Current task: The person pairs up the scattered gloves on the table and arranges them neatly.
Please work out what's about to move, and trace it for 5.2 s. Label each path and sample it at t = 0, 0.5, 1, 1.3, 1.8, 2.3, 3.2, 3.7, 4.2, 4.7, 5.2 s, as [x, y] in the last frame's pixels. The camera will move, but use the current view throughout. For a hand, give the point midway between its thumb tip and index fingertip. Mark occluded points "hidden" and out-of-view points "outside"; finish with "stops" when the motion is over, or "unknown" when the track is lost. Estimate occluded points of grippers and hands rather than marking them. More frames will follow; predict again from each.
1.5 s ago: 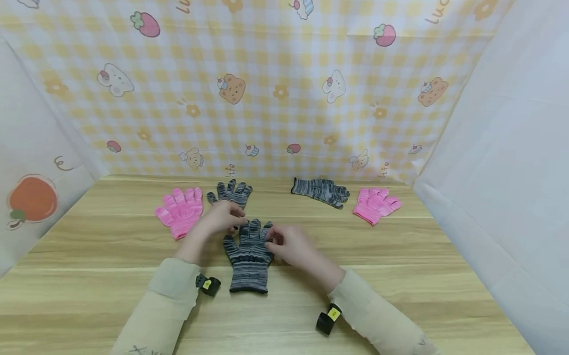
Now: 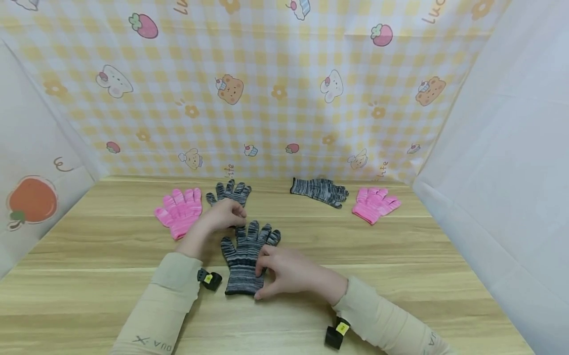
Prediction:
left hand: [242, 220] [248, 226] [249, 229] [250, 228] [250, 228] [259, 237] [259, 236] [258, 234] [258, 234] [251, 232] [241, 248]
right hand: [252, 290] [251, 292] [252, 293] [252, 293] [252, 293] [252, 293] [253, 293] [252, 289] [253, 289] [256, 270] [259, 263]

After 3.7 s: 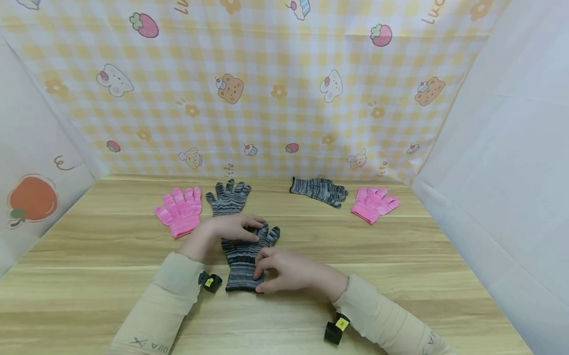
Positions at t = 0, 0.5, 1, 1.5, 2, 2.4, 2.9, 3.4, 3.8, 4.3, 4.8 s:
left hand: [257, 233] [257, 233] [250, 231] [241, 247] [237, 253] [237, 253] [237, 247] [232, 229] [220, 207] [208, 189] [197, 185]
right hand: [252, 288] [252, 288] [255, 268] [259, 261] [260, 267] unknown

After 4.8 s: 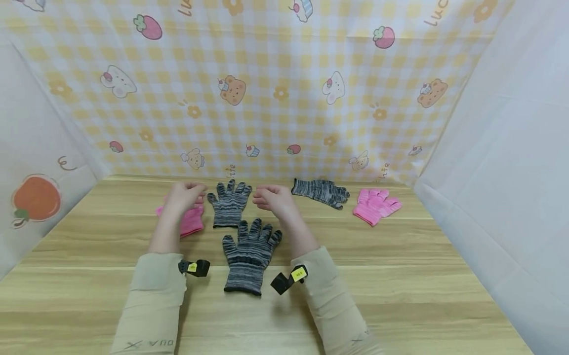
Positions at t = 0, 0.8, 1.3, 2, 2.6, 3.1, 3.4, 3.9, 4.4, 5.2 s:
gray striped knit glove: [229, 204] [229, 204] [229, 204] [228, 204] [227, 201] [227, 199] [229, 200] [230, 200] [236, 197] [246, 194]
left hand: [199, 185] [200, 188] [203, 192] [206, 196] [209, 202] [209, 199] [215, 198] [217, 195] [219, 189] [229, 184]

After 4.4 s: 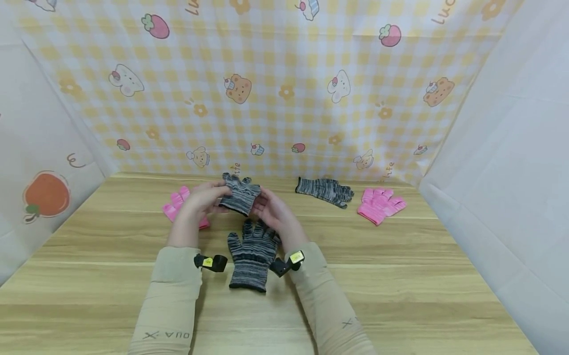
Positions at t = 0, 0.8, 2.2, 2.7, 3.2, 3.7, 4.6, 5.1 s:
gray striped knit glove: [241, 195] [252, 192] [266, 198] [276, 203] [287, 209] [298, 218] [313, 237] [317, 244]
left hand: [224, 187] [234, 183] [250, 190] [266, 194] [274, 201] [286, 209] [296, 221] [299, 228]
right hand: [253, 189] [263, 190] [280, 198] [287, 206] [297, 211] [310, 218] [317, 232] [321, 239]

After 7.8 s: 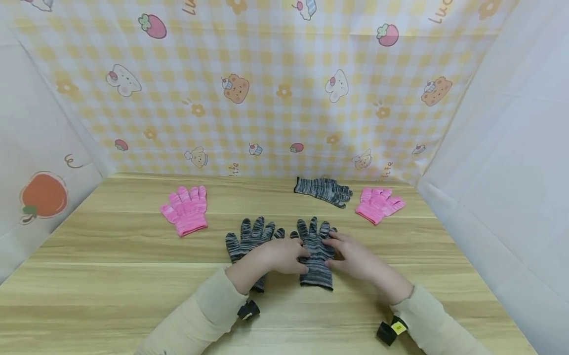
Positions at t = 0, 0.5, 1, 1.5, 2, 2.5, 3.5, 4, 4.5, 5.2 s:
left hand: [307, 266] [307, 266] [308, 267] [308, 237] [301, 208] [298, 191] [295, 176] stops
right hand: [321, 253] [321, 254] [321, 255] [329, 226] [342, 195] [345, 183] [340, 177] [345, 176] [345, 179] [342, 181]

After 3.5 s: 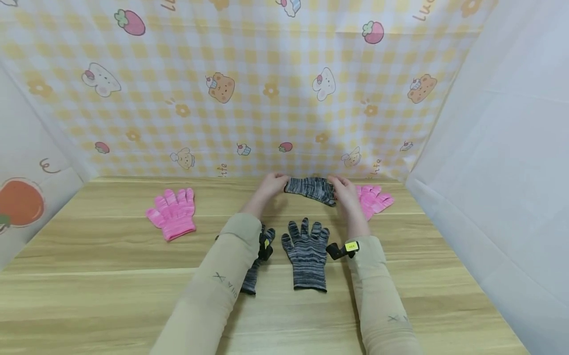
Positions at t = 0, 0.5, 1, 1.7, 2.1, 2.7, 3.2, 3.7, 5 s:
left hand: [285, 175] [284, 174] [283, 175] [281, 177] [282, 179] [285, 185] [288, 190] [290, 188] [299, 178]
right hand: [329, 176] [335, 174] [335, 177] [332, 180] [330, 183] [330, 187] [328, 188] [328, 188] [334, 184]

